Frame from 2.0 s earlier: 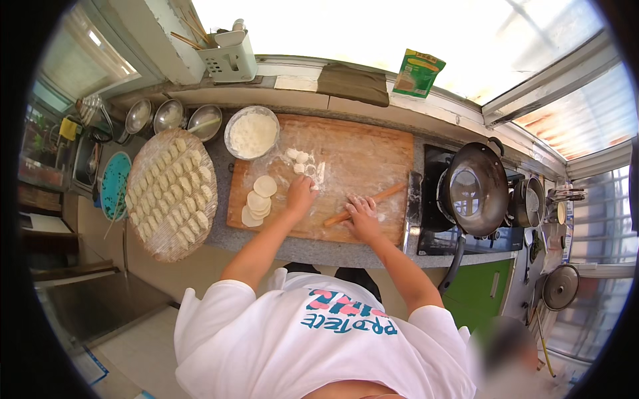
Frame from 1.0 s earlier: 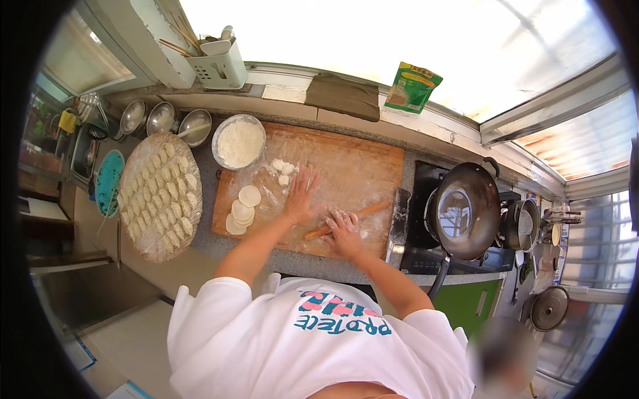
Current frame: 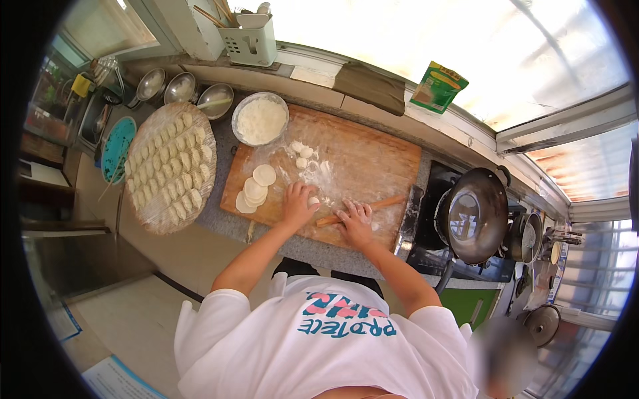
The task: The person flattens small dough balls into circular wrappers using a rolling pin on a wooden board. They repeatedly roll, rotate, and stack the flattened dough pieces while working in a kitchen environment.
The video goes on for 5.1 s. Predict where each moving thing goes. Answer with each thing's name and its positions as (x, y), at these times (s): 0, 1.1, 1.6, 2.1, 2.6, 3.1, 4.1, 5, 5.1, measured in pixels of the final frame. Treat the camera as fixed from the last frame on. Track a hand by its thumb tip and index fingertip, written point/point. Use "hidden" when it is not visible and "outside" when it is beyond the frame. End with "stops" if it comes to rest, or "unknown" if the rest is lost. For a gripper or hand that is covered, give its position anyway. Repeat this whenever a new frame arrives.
wooden rolling pin: (360, 210) (361, 210) (361, 211) (358, 212) (358, 209) (357, 205) (356, 197) (357, 207) (356, 203)
small white dough piece: (313, 201) (322, 203) (326, 206) (320, 208) (320, 205) (318, 203) stops
left hand: (315, 202)/(312, 193) (320, 201)/(322, 196) (320, 206)/(325, 205) (319, 205)/(322, 204) (319, 205)/(321, 205) (316, 202)/(320, 202) (317, 196)/(319, 194) stops
right hand: (336, 226)/(336, 211) (334, 223)/(337, 204) (328, 221)/(337, 195) (329, 217)/(337, 193) (327, 217)/(338, 191) (326, 213)/(335, 187) (324, 196)/(335, 170) (324, 215)/(337, 188) (324, 208)/(337, 182)

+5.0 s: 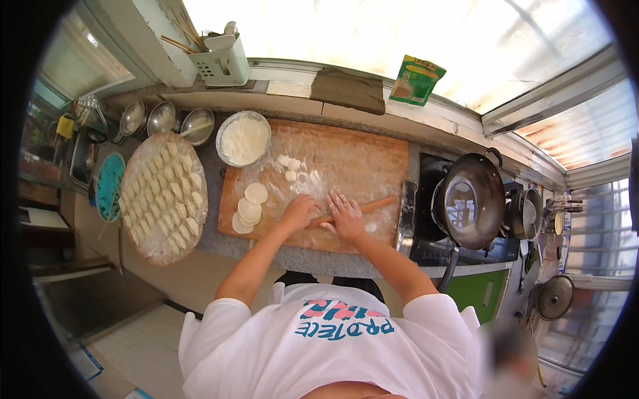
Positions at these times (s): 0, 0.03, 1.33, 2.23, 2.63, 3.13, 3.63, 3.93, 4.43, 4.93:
right hand: (321, 224)/(330, 196) (320, 217)/(329, 189) (319, 207)/(328, 179) (329, 238)/(334, 209) (329, 239)/(334, 210) (328, 230)/(330, 203) (328, 219)/(331, 193) (340, 236)/(339, 225) (341, 236)/(340, 227) (324, 217)/(331, 198)

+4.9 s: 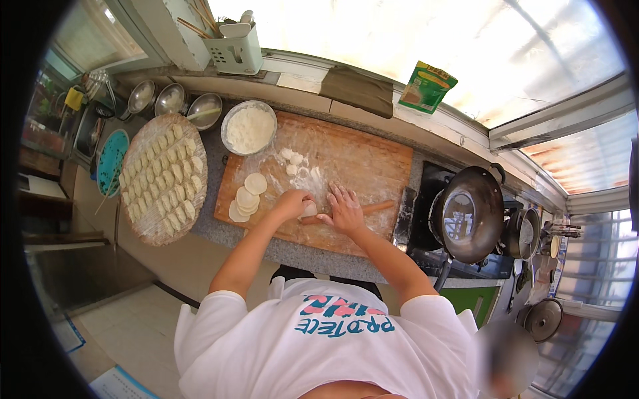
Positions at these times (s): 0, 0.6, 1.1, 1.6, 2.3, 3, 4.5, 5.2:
small white dough piece: (309, 208) (311, 212) (286, 206) (277, 202) (263, 196) stops
small white dough piece: (292, 170) (292, 170) (292, 170) (292, 170) hidden hidden (315, 202) (312, 204)
left hand: (308, 204)/(311, 199) (311, 212)/(317, 208) (287, 201)/(284, 197) (289, 180)/(287, 170) (330, 194)/(326, 175) (341, 195)/(340, 165) (315, 202)/(316, 198) (311, 203)/(314, 197)
right hand: (321, 214)/(331, 196) (320, 218)/(330, 198) (332, 237)/(336, 220) (331, 238)/(336, 219) (328, 238)/(332, 220) (329, 238)/(325, 225) (334, 225)/(331, 215) (319, 217)/(330, 197)

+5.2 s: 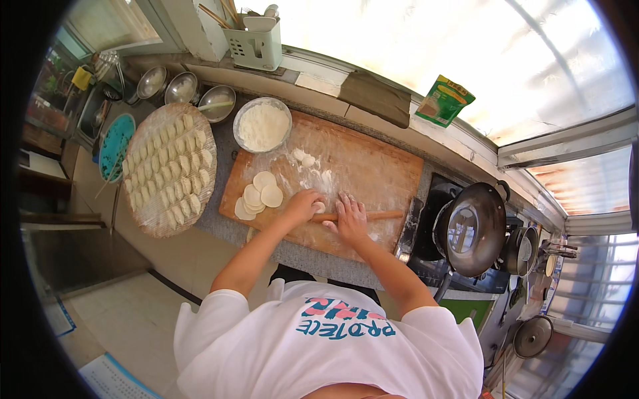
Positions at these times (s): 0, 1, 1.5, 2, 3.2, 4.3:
wooden rolling pin: (357, 216) (358, 212) (357, 206) (359, 204) (356, 203) (356, 197)
right hand: (325, 220)/(338, 201) (326, 211)/(344, 185) (326, 204)/(345, 181) (329, 199)/(348, 176) (328, 206)/(342, 179) (325, 199)/(336, 170)

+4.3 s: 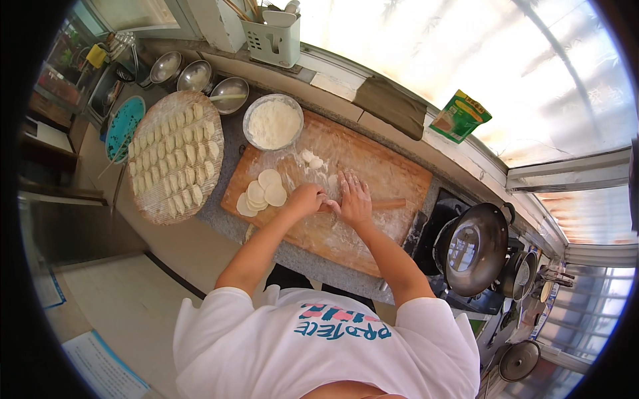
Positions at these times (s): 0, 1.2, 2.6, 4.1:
wooden rolling pin: (360, 205) (358, 219) (358, 213) (358, 212)
right hand: (328, 204)/(342, 177) (329, 228)/(343, 200) (328, 218)/(343, 190) (328, 215)/(342, 188)

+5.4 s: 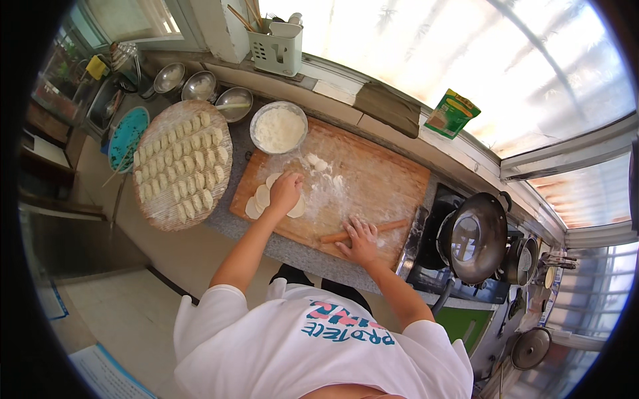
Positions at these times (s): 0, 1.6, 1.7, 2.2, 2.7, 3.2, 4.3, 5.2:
wooden rolling pin: (364, 230) (360, 230) (360, 230) (367, 224) (370, 207) (370, 211) stops
small white dough piece: (321, 165) (333, 209) (333, 207) (334, 208) (333, 199) (333, 205) stops
left hand: (300, 184)/(299, 177) (356, 191)/(353, 169) (353, 186)/(350, 166) (332, 211)/(334, 205) (332, 200)/(334, 198) (333, 203)/(335, 198) (330, 201)/(333, 199) (327, 202)/(329, 202)
right hand: (339, 244)/(345, 224) (333, 244)/(341, 225) (333, 244)/(341, 225) (345, 234)/(346, 223) (337, 199)/(353, 175) (337, 206)/(354, 181) stops

